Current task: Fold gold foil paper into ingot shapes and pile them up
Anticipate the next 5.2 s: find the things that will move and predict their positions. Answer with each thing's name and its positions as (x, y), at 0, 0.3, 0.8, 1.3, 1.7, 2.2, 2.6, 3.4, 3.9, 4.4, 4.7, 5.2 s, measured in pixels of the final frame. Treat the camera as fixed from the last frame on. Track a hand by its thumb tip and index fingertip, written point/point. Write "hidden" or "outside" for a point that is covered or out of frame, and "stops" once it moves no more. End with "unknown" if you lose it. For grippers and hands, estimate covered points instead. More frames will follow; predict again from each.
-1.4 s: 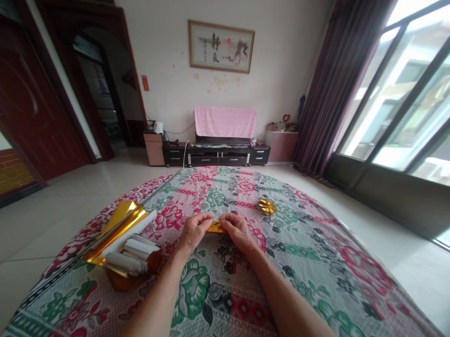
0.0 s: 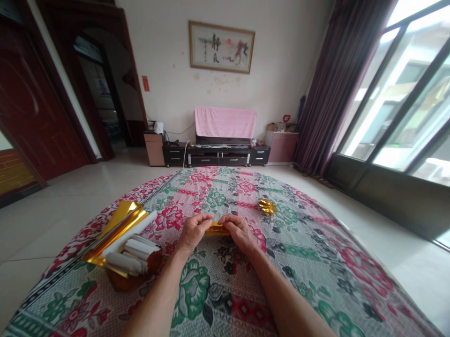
left hand: (212, 221)/(213, 218) (213, 221)/(213, 218) (213, 222)/(213, 218) (213, 224)/(214, 221) (212, 223)/(213, 220) (212, 224)/(213, 220) (211, 223)/(213, 220) (211, 222)/(213, 217) (211, 222)/(215, 217) (215, 221)/(216, 221) (216, 224)/(216, 229) (212, 227)/(218, 224)

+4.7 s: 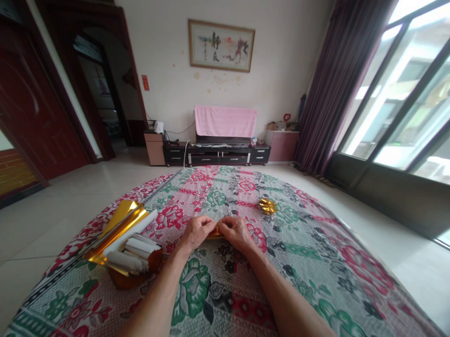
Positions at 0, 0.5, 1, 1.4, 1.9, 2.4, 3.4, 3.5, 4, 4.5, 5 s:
small gold foil sheet with white backing: (216, 231) (216, 229) (217, 231) (218, 232) (218, 219) (223, 217) (218, 219) stops
left hand: (216, 223)/(216, 228) (212, 226)/(218, 223) (208, 228)/(217, 220) (215, 223)/(219, 222) (213, 216)/(214, 214) (217, 220)/(221, 225) (213, 216)/(213, 220) (213, 216)/(213, 221) (215, 218)/(216, 222) (215, 218)/(216, 222) (212, 214)/(212, 219)
right hand: (221, 225)/(218, 230) (222, 223)/(220, 230) (223, 224)/(222, 230) (222, 224)/(221, 229) (225, 218)/(220, 213) (222, 219)/(220, 222) (227, 217)/(219, 216) stops

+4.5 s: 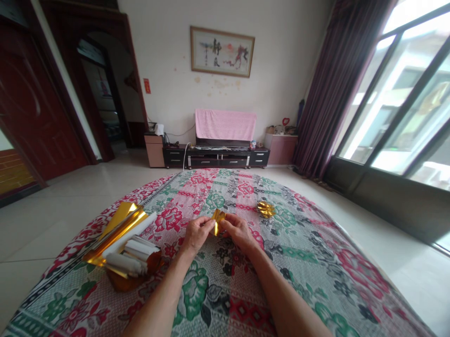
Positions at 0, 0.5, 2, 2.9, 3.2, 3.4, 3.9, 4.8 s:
left hand: (214, 220)/(214, 225) (210, 217)/(211, 222) (218, 223)/(218, 227) (217, 224)/(216, 229) (218, 224)/(217, 229) (218, 224)/(219, 227) (218, 223)/(216, 213) (211, 225)/(217, 224)

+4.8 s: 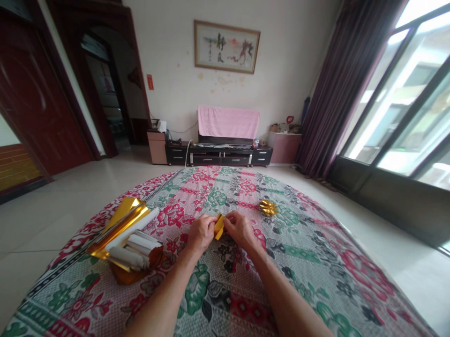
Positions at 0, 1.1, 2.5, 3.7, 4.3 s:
left hand: (213, 222)/(218, 221) (210, 228)/(219, 227) (219, 229)/(225, 231) (224, 232)/(229, 236) (223, 233)/(230, 234)
right hand: (226, 220)/(225, 220) (217, 238)/(217, 225) (231, 226)/(227, 212) (237, 222)/(234, 210) (234, 220)/(233, 211)

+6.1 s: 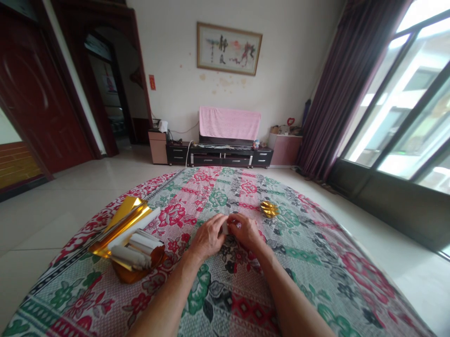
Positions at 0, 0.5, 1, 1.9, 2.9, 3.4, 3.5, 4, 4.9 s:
left hand: (223, 233)/(230, 217) (222, 232)/(227, 216) (221, 229)/(226, 232) (217, 229)/(224, 231) (216, 229)/(224, 230) (216, 230)/(224, 229) (215, 230)/(224, 230) (214, 231)/(225, 231) (212, 231)/(223, 230)
right hand: (234, 226)/(227, 222) (231, 226)/(227, 227) (228, 227)/(226, 226) (226, 226)/(220, 219) (227, 222)/(221, 220) (226, 225)/(221, 222) (226, 225)/(221, 223) (228, 231)/(221, 232) (225, 226)/(223, 230)

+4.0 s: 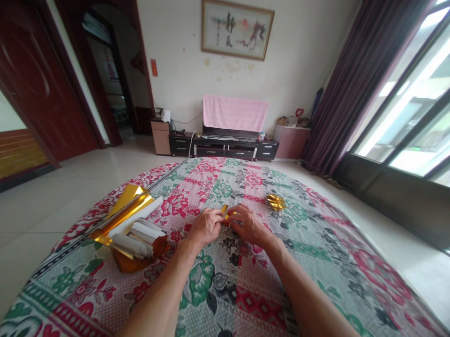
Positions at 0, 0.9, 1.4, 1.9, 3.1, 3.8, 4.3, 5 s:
right hand: (233, 223)/(225, 224) (230, 218)/(227, 222) (231, 217)/(228, 222) (231, 217)/(229, 222) (234, 211)/(234, 212) (235, 224)/(227, 224) (231, 219)/(228, 222) (230, 217)/(230, 222)

